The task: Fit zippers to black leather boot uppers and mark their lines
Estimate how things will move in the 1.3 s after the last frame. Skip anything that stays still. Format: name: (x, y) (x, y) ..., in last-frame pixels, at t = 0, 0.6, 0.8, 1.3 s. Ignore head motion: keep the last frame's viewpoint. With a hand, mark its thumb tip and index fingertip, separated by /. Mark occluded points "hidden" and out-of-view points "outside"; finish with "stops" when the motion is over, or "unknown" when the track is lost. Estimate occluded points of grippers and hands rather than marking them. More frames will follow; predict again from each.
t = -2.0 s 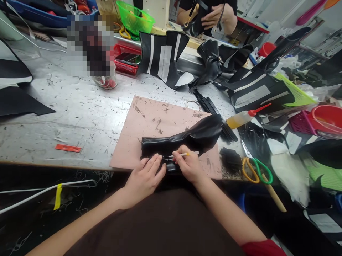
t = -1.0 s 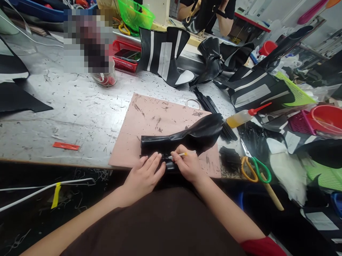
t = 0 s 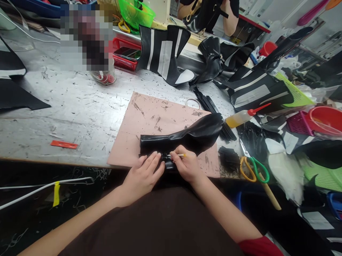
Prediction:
thin white and yellow marking pen: (178, 155) (175, 157) (175, 157) (234, 136)
left hand: (157, 172)/(163, 163) (157, 172)/(163, 164) (157, 172)/(163, 164) (147, 156)/(143, 149)
right hand: (172, 152)/(173, 159) (169, 156)/(170, 162) (169, 155)/(170, 161) (222, 138)/(220, 141)

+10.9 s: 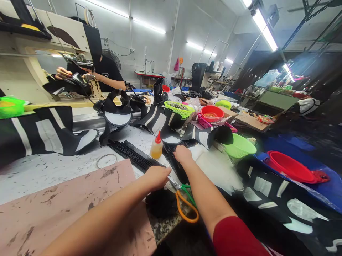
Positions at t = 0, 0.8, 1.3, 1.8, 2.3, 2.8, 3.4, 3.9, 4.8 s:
black zipper: hidden (181, 155) (189, 167) (188, 180) (116, 253) outside outside outside outside
black boot panel with white strips: (48, 134) (48, 134) (48, 134) (48, 134) (48, 134) (48, 134) (48, 134) (48, 134) (41, 155)
left hand: (167, 179)/(167, 175) (175, 166)/(177, 161) (180, 170)/(178, 164) (183, 172)/(181, 166) (78, 239)/outside outside outside outside outside
right hand: (175, 152)/(176, 150) (186, 160)/(185, 158) (193, 175)/(191, 172) (189, 214)/(186, 207) outside outside outside outside outside

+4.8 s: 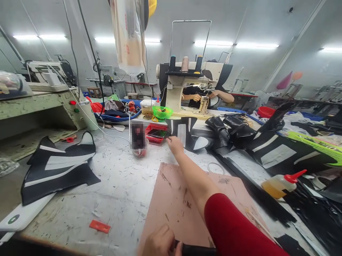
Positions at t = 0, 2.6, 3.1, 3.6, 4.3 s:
black zipper: (200, 250) (217, 232) stops
black boot panel with white strips: (182, 134) hidden hidden (102, 192) (102, 192)
right hand: (167, 139)/(168, 139) outside outside unknown

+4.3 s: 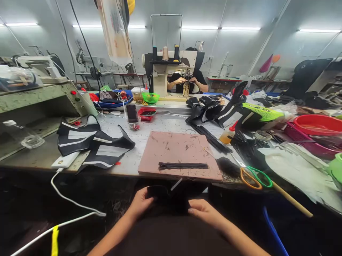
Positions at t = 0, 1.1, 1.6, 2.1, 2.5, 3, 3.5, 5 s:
black zipper: (183, 166) (183, 166) (183, 166) (178, 172) (178, 173) (179, 172) stops
black leather boot upper with white backing strips: (171, 199) (172, 187) (174, 171) (172, 168) (171, 169) (173, 170) (174, 171) (188, 167)
left hand: (158, 198)/(159, 193) (161, 184)/(167, 180) (163, 172)/(166, 173) (163, 170)/(165, 171) (163, 170)/(164, 172) (169, 179)/(168, 167) (171, 178)/(170, 166) (177, 179)/(182, 171)
right hand: (186, 213)/(181, 221) (178, 185)/(182, 192) (173, 165)/(177, 171) (173, 166)/(178, 171) (174, 166)/(178, 171) (174, 165)/(177, 170) (175, 165)/(180, 168) (193, 160)/(196, 159)

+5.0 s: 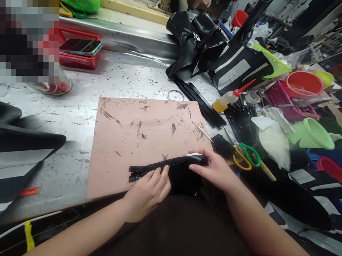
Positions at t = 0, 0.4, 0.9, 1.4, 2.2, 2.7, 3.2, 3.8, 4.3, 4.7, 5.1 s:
black zipper: (163, 166) (164, 164) (166, 162) (167, 161) (164, 163) (171, 168) (167, 170) (163, 169) (161, 171) (167, 172) (169, 172)
black leather boot upper with white backing strips: (181, 178) (181, 177) (182, 178) (185, 177) (187, 179) (188, 180) (187, 180) (186, 181) (187, 180) (189, 179) (188, 176)
scissors with green and orange handles: (240, 151) (240, 151) (240, 151) (240, 151) (240, 151) (243, 148) (226, 173) (205, 182) (210, 183) (247, 141) (260, 143)
left hand: (161, 189)/(168, 177) (162, 186)/(168, 178) (166, 183)/(175, 174) (178, 188)/(175, 173) (182, 169)/(184, 166) (185, 164)/(192, 154) (184, 168)/(190, 159) (182, 168)/(189, 160) (182, 168)/(189, 160) (183, 167)/(190, 159) (181, 165)/(190, 155)
right hand: (190, 165)/(191, 158) (185, 159)/(185, 154) (186, 161)/(185, 159) (192, 158)/(194, 161) (191, 156)/(198, 158) (232, 155)/(224, 147) (232, 187)/(226, 166) (198, 184)/(194, 175) (205, 182)/(199, 177) (246, 144)/(250, 136) (201, 143)/(193, 138)

